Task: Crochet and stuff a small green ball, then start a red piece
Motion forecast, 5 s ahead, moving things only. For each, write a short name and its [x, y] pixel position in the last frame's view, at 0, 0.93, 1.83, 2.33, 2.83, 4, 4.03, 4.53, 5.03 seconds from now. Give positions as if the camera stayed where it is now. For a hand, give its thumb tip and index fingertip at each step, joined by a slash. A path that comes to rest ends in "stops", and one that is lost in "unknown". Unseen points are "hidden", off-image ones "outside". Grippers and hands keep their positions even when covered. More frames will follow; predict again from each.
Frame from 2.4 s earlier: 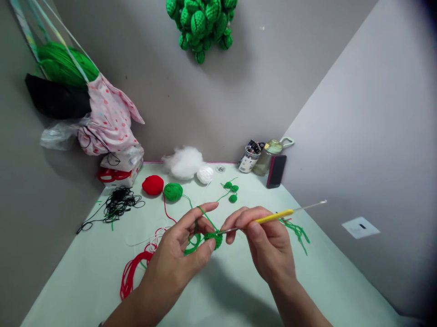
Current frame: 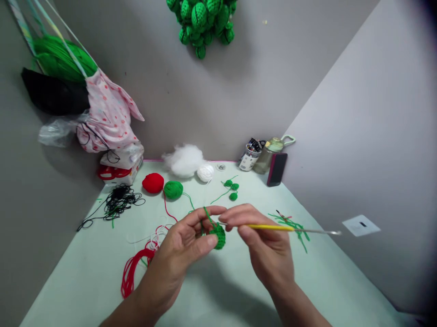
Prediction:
yellow-handled crochet hook: [272, 227] [271, 218] [245, 288] [271, 217] [266, 228] [257, 217] [257, 217] [266, 208] [281, 244]
small green crochet piece: [218, 237] [211, 233] [210, 229] [215, 234] [215, 233] [219, 236] [219, 236] [212, 234] [212, 234]
left hand: [217, 230]/[221, 209] [218, 231]/[205, 191] [217, 226]/[205, 196] [214, 225]/[212, 196] [220, 226]/[216, 199] [222, 233]/[215, 192] [222, 233]/[214, 191] [219, 234]/[216, 201] [217, 235]/[217, 206]
right hand: [240, 224]/[228, 225] [245, 223]/[232, 227] [220, 239]/[213, 236] [249, 218]/[239, 222] [232, 227]/[222, 224] [235, 220]/[225, 220] [234, 220]/[225, 220] [248, 213]/[236, 223] [238, 235]/[225, 234]

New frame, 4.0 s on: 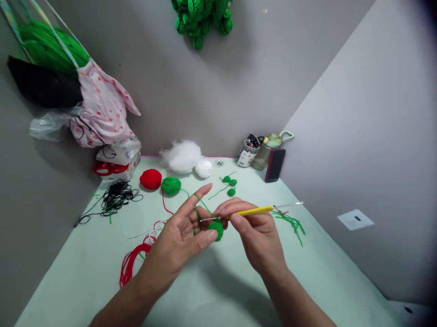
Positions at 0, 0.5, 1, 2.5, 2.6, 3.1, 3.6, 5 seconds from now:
yellow-handled crochet hook: [254, 211] [263, 201] [277, 236] [279, 277] [286, 262] [277, 258] [269, 226] [263, 203]
small green crochet piece: [216, 230] [209, 228] [209, 228] [207, 226] [209, 226] [214, 231] [216, 232] [212, 231]
left hand: [219, 226]/[212, 186] [216, 228]/[213, 196] [214, 229]/[215, 200] [213, 224]/[211, 196] [214, 223]/[210, 196] [217, 224]/[213, 194] [217, 224]/[217, 197] [216, 232]/[220, 202]
right hand: [232, 214]/[222, 214] [245, 206]/[233, 216] [234, 228]/[222, 228] [232, 237]/[221, 248] [231, 237]/[219, 244] [231, 236]/[221, 229] [237, 221]/[226, 223] [244, 209]/[233, 218]

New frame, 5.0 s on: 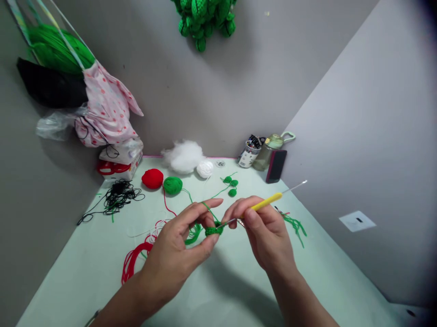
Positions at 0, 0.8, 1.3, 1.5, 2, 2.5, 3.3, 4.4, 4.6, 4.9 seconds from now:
yellow-handled crochet hook: [265, 203] [270, 278] [278, 255] [277, 212] [267, 208] [265, 213] [270, 210] [235, 282] [284, 229] [261, 214]
small green crochet piece: [214, 230] [209, 224] [218, 232] [212, 231] [213, 232] [225, 227] [212, 228] [214, 225] [211, 227] [224, 230]
left hand: [218, 231]/[222, 201] [208, 224]/[219, 200] [221, 228]/[220, 196] [215, 224]/[218, 200] [217, 229]/[220, 195] [223, 230]/[224, 201] [218, 229]/[220, 199] [222, 219]/[220, 196] [215, 216]/[223, 202] [224, 228]/[226, 200]
right hand: [246, 209]/[235, 217] [223, 233]/[213, 240] [238, 234]/[225, 231] [249, 216]/[238, 220] [243, 212]/[232, 215] [235, 214]/[226, 214] [245, 214]/[232, 219] [221, 238]/[205, 232] [245, 221]/[233, 220] [237, 214]/[227, 216]

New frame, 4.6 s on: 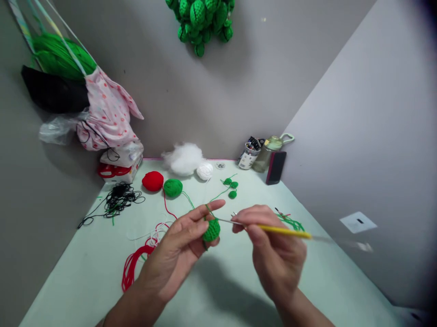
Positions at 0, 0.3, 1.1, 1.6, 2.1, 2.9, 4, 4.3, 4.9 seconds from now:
yellow-handled crochet hook: [283, 232] [260, 217] [269, 212] [273, 265] [283, 252] [254, 288] [262, 223] [258, 209] [255, 206]
small green crochet piece: [212, 230] [224, 233] [212, 231] [210, 228] [220, 235] [215, 240] [214, 238] [215, 244] [218, 238]
left hand: [215, 219]/[223, 205] [224, 231]/[226, 203] [215, 234]/[226, 208] [214, 229]/[222, 216] [220, 232]/[221, 200] [220, 227]/[221, 199] [214, 232]/[217, 194] [216, 234]/[222, 199] [221, 237]/[218, 204]
right hand: [244, 224]/[232, 223] [237, 217]/[227, 219] [245, 216]/[233, 222] [229, 236]/[217, 240] [240, 238]/[227, 232] [221, 242]/[212, 236] [236, 224]/[227, 223] [244, 215]/[234, 222] [243, 207]/[235, 217]

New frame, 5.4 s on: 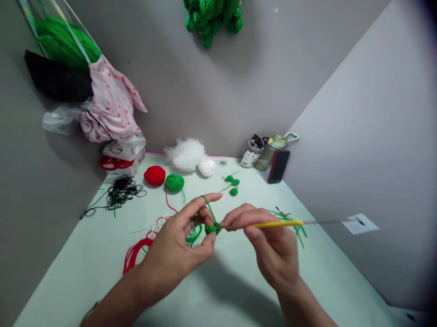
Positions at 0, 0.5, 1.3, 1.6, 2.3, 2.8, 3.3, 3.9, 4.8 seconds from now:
yellow-handled crochet hook: [279, 223] [285, 231] [237, 277] [284, 255] [270, 221] [270, 209] [253, 289] [266, 210] [269, 202]
small green crochet piece: [212, 229] [213, 227] [218, 223] [220, 232] [220, 234] [218, 236] [223, 227] [224, 232] [217, 235]
left hand: [216, 233]/[221, 197] [217, 230]/[221, 197] [220, 217]/[214, 187] [224, 228]/[219, 190] [225, 230]/[219, 188] [225, 237]/[218, 189] [231, 230]/[214, 192] [233, 234]/[229, 199] [223, 238]/[222, 194]
right hand: [244, 225]/[232, 230] [247, 230]/[233, 232] [219, 234]/[202, 235] [244, 237]/[231, 228] [240, 222]/[230, 220] [251, 214]/[239, 218] [228, 232]/[215, 232] [246, 212]/[235, 217] [253, 208]/[241, 219]

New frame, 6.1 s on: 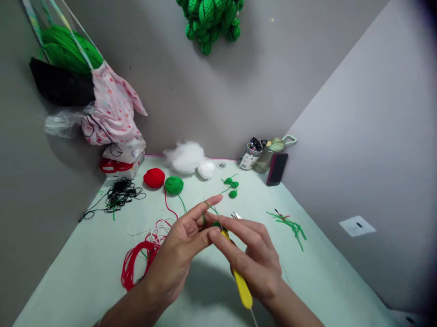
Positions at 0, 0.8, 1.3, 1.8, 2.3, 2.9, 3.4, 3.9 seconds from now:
yellow-handled crochet hook: [242, 285] [275, 219] [272, 208] [284, 220] [282, 275] [265, 296] [288, 247] [269, 221]
small green crochet piece: [216, 226] [230, 238] [219, 235] [218, 233] [215, 229] [213, 224] [213, 233] [215, 232]
left hand: [223, 224]/[222, 197] [230, 237]/[229, 205] [219, 239]/[222, 203] [220, 235]/[223, 204] [215, 231]/[225, 215] [214, 224]/[220, 200] [220, 227]/[222, 199] [226, 230]/[220, 194]
right hand: [223, 239]/[208, 233] [245, 220]/[235, 221] [253, 211]/[241, 219] [256, 222]/[242, 225] [234, 244]/[219, 243] [223, 237]/[211, 240] [248, 235]/[236, 230] [241, 225]/[229, 226]

